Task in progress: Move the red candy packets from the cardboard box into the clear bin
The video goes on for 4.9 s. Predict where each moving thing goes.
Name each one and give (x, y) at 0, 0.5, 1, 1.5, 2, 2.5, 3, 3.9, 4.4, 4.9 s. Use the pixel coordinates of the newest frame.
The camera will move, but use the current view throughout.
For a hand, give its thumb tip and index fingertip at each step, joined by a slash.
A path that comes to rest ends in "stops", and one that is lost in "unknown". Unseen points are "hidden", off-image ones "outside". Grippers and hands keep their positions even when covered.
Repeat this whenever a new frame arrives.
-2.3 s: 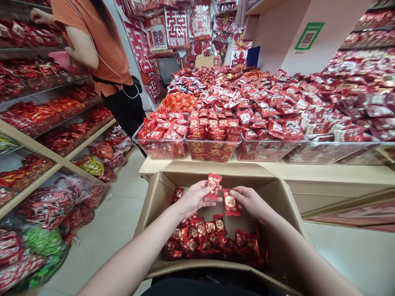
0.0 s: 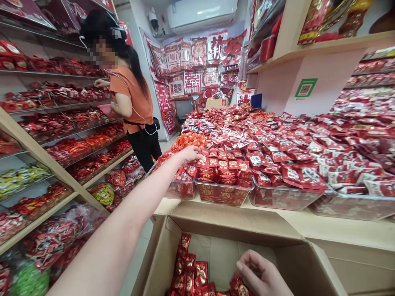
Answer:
red candy packet: hidden hidden hidden hidden hidden hidden hidden (240, 247) (237, 236) (234, 248)
left hand: (207, 157)/(203, 154) (214, 157)/(214, 150) (215, 160)/(217, 152) (217, 162)/(218, 153) (217, 163)/(217, 154) (217, 156)/(219, 149) (236, 280)/(247, 276) (237, 235)/(236, 237) (237, 237)/(229, 219) (240, 246)/(238, 240)
right hand: (238, 261)/(242, 274) (237, 267)/(242, 279) (239, 265)/(243, 277) (240, 268)/(243, 275) (243, 274)/(240, 278) (244, 295)/(236, 279) unknown

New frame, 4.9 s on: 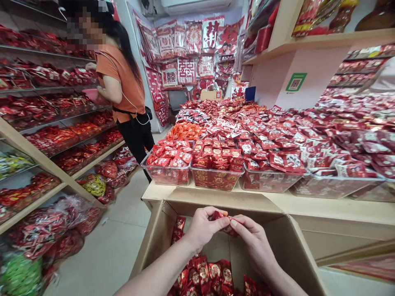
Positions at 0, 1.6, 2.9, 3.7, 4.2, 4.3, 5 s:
red candy packet: (224, 222) (210, 150) hidden hidden hidden hidden hidden
left hand: (230, 220)/(228, 216) (208, 149)/(212, 144) (220, 245)/(223, 238) (228, 221)/(227, 207) (227, 216)/(226, 211) (226, 215)/(224, 212) (225, 217)/(227, 218)
right hand: (233, 223)/(230, 227) (217, 150)/(209, 149) unknown

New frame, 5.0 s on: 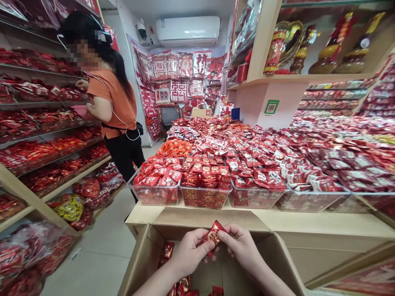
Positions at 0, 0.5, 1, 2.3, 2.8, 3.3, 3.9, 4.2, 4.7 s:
red candy packet: (214, 235) (213, 233) (221, 223) hidden hidden hidden hidden hidden hidden
left hand: (216, 241)/(218, 242) (214, 236)/(220, 240) (204, 225)/(211, 225) (223, 246)/(234, 247) (212, 280)/(217, 268) (212, 250)/(218, 245) (214, 220)/(217, 216) (212, 221)/(214, 219) (213, 227)/(204, 209)
right hand: (218, 231)/(220, 239) (221, 227)/(220, 237) (229, 213)/(227, 218) (204, 272)/(201, 270) unknown

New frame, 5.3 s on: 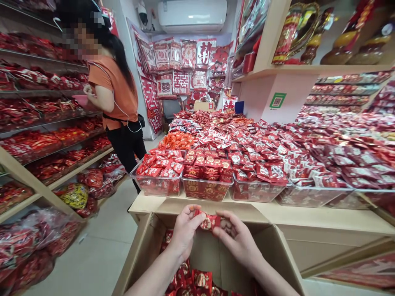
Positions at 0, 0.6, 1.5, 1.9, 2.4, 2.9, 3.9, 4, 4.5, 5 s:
red candy packet: (209, 222) (214, 160) (215, 159) (216, 160) hidden hidden hidden hidden hidden hidden
red candy packet: hidden hidden hidden hidden hidden hidden (215, 237) (210, 232) (215, 237) (217, 229)
left hand: (206, 214)/(199, 206) (206, 166)/(210, 160) (212, 163)/(215, 157) (213, 163)/(214, 157) (221, 240)/(237, 238) (210, 263)/(220, 255) (212, 227)/(210, 216) (211, 228)/(206, 212) (215, 230)/(213, 224) (215, 229)/(210, 223)
right hand: (217, 229)/(215, 216) (226, 164)/(224, 163) (220, 161)/(218, 158) (219, 159)/(219, 161) (221, 264)/(219, 269) unknown

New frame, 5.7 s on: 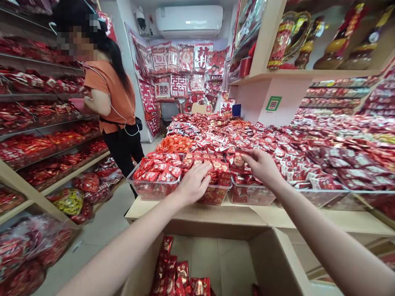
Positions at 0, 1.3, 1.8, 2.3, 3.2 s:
left hand: (211, 186)/(215, 175) (212, 256)/(219, 261) unknown
right hand: (242, 164)/(240, 165) (224, 259)/(222, 266) unknown

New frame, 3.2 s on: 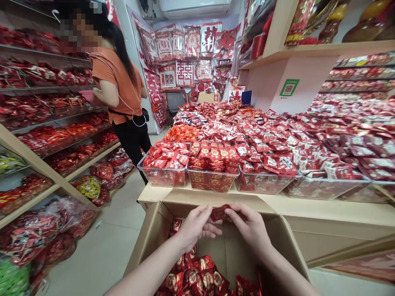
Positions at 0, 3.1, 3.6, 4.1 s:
left hand: (213, 205)/(217, 211) (200, 143)/(202, 141) (226, 205)/(229, 206) (212, 255)/(218, 241)

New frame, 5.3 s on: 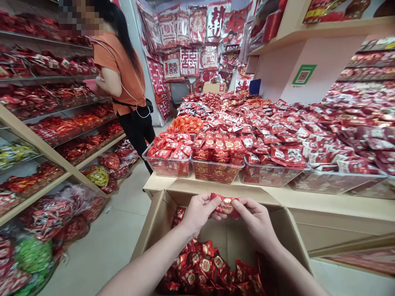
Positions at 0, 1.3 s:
left hand: (223, 198)/(225, 201) (217, 175)/(221, 175)
right hand: (234, 202)/(234, 209) (265, 169)/(262, 165)

